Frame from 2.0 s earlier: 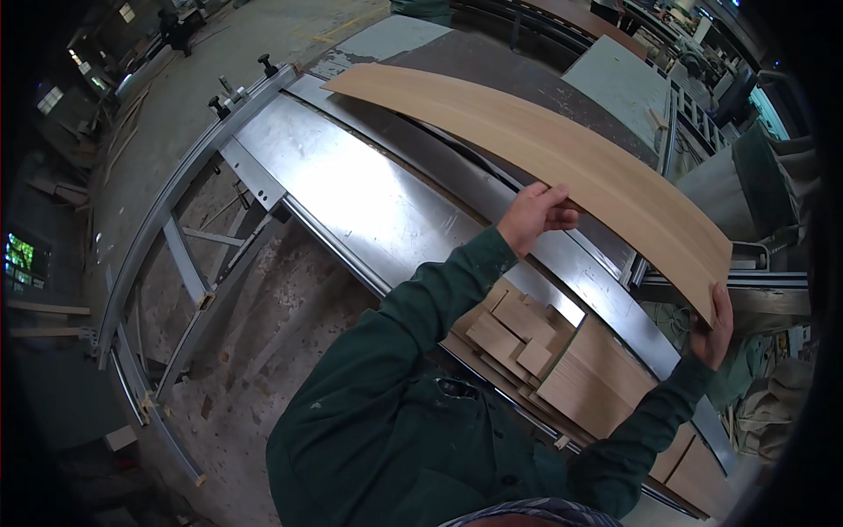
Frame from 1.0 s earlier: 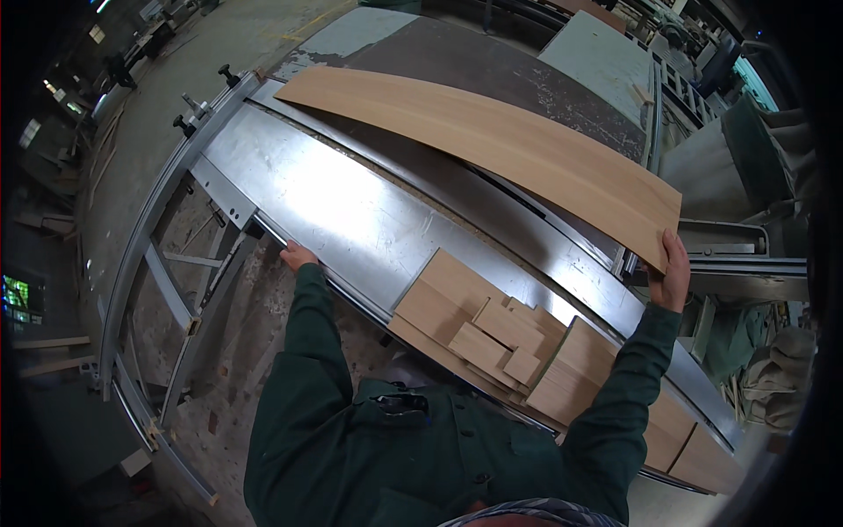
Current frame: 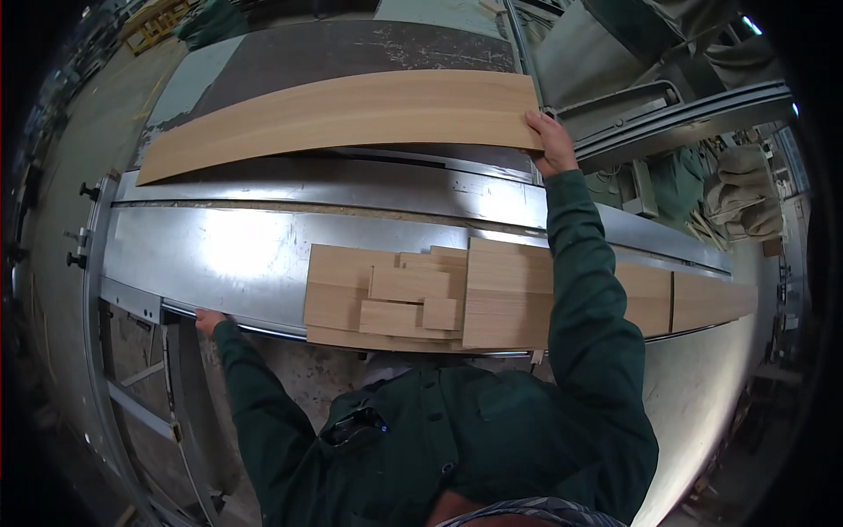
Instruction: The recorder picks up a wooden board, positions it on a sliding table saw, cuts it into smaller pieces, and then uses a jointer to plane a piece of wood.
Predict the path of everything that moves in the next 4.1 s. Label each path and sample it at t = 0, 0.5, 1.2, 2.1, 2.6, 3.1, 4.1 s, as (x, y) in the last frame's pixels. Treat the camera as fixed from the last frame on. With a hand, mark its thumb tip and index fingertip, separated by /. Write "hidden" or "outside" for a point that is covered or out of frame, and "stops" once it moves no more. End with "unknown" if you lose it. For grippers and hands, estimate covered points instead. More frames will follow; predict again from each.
long wooden board: (349, 111) (348, 123) (353, 128) (375, 132) (380, 136) (409, 149) (395, 141)
metal sliding saw table: (287, 261) (286, 251) (284, 252) (285, 255) (268, 268) (246, 261) (273, 263)
left hand: (195, 306)/(206, 312) (205, 311)/(208, 318) (210, 312)/(203, 321) (209, 314)/(205, 322) (211, 319)/(207, 322) (213, 315)/(212, 316) (260, 317)/(251, 324)
right hand: (530, 112)/(522, 114) (543, 135)/(536, 134) (540, 143)/(533, 143) (560, 157)/(555, 158) (551, 168)/(547, 165) (554, 167)/(548, 167) (569, 169)/(564, 171)

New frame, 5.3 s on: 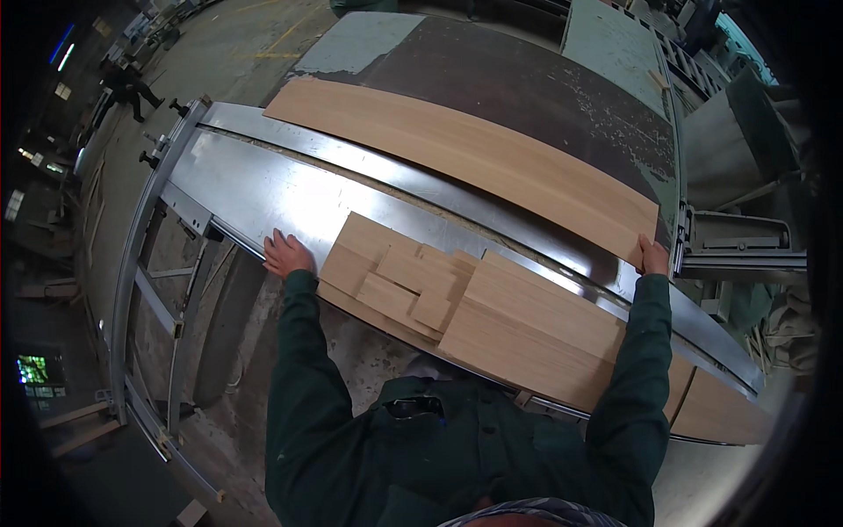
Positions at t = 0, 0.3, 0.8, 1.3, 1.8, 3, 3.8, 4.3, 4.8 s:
metal sliding saw table: (314, 216) (314, 216) (313, 216) (313, 215) (312, 218) hidden hidden (309, 193) (309, 193)

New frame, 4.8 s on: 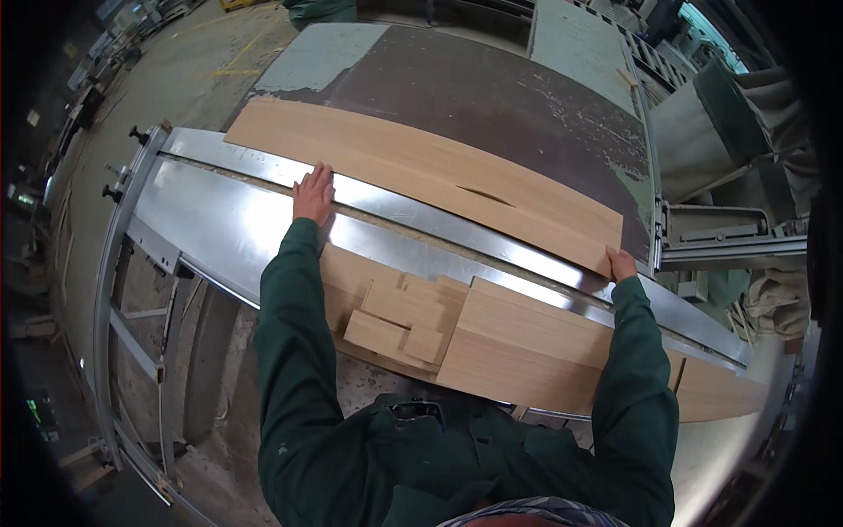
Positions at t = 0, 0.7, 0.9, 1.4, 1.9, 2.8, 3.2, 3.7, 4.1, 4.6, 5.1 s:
long wooden board: (428, 167) (427, 168) (427, 168) (425, 170) (428, 168) (428, 169) (430, 170) (442, 172) (452, 163) (471, 160) (451, 155)
right hand: (608, 246)/(608, 252) (604, 248)/(612, 257) (601, 256)/(612, 259) (597, 282)/(607, 280) (600, 282)/(610, 277) (598, 280)/(608, 282) (599, 280)/(608, 283) (609, 280)/(617, 285) (705, 452)/(709, 444) (578, 432)/(586, 430) (577, 405)/(581, 400)

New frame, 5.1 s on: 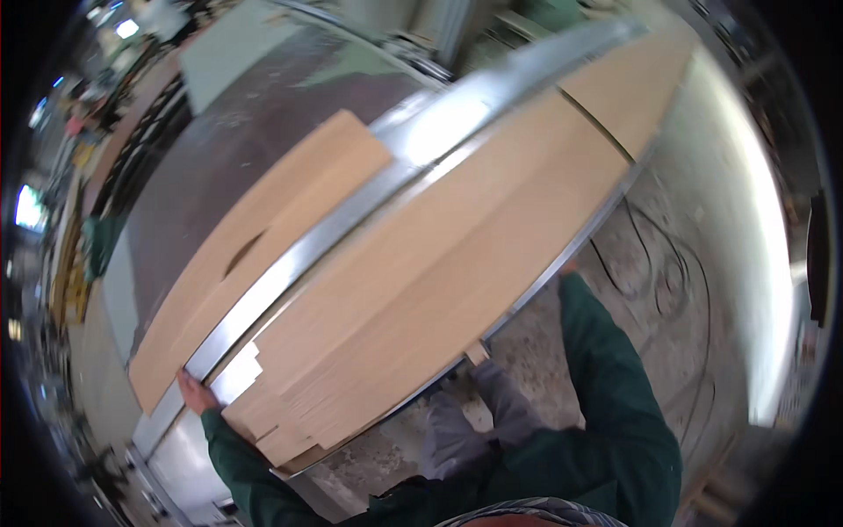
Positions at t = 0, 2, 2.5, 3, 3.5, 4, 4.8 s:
long wooden board: (230, 253) (207, 284) stops
right hand: (567, 239)/(565, 231) (468, 407)/(473, 390) stops

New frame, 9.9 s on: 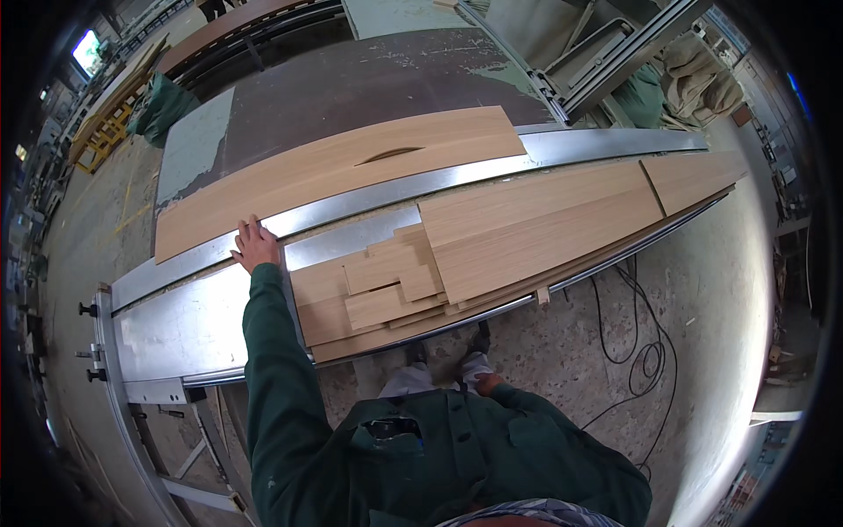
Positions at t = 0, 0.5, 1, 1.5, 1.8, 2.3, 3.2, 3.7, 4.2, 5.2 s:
right hand: (473, 385)/(473, 375) (479, 378)/(480, 372) (635, 239)/(635, 232) (525, 169)/(528, 167) stops

